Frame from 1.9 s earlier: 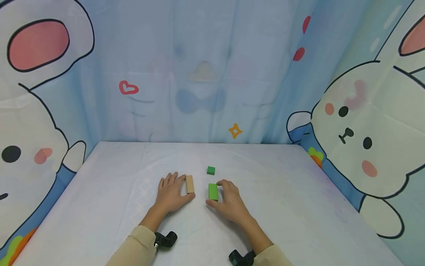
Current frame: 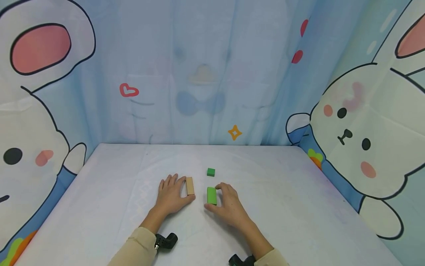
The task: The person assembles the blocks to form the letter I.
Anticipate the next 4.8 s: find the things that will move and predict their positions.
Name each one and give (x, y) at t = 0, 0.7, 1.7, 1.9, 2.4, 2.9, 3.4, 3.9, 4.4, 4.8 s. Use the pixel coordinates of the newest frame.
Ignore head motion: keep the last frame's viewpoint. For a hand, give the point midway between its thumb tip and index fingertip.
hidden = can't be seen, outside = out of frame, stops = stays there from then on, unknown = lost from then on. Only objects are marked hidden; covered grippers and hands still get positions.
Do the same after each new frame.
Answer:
long light green block: (212, 195) (211, 196) (210, 200) (210, 201) (209, 202) (208, 202) (208, 202) (208, 204) stops
right hand: (222, 194) (222, 196) (220, 199) (220, 200) (219, 201) (219, 200) (218, 201) (218, 202) stops

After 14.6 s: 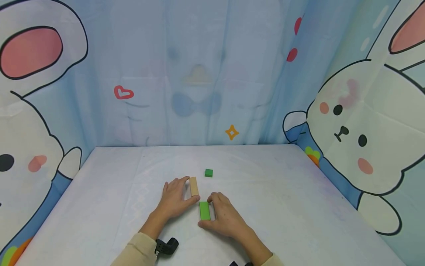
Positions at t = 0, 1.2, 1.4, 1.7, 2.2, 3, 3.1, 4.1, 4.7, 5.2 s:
long natural wood block: (194, 186) (198, 187) (198, 188) (199, 189) (200, 190) (202, 191) stops
left hand: (206, 185) (211, 186) (211, 186) (211, 187) (210, 186) (213, 187) (213, 187) (213, 187) (213, 187) (215, 193)

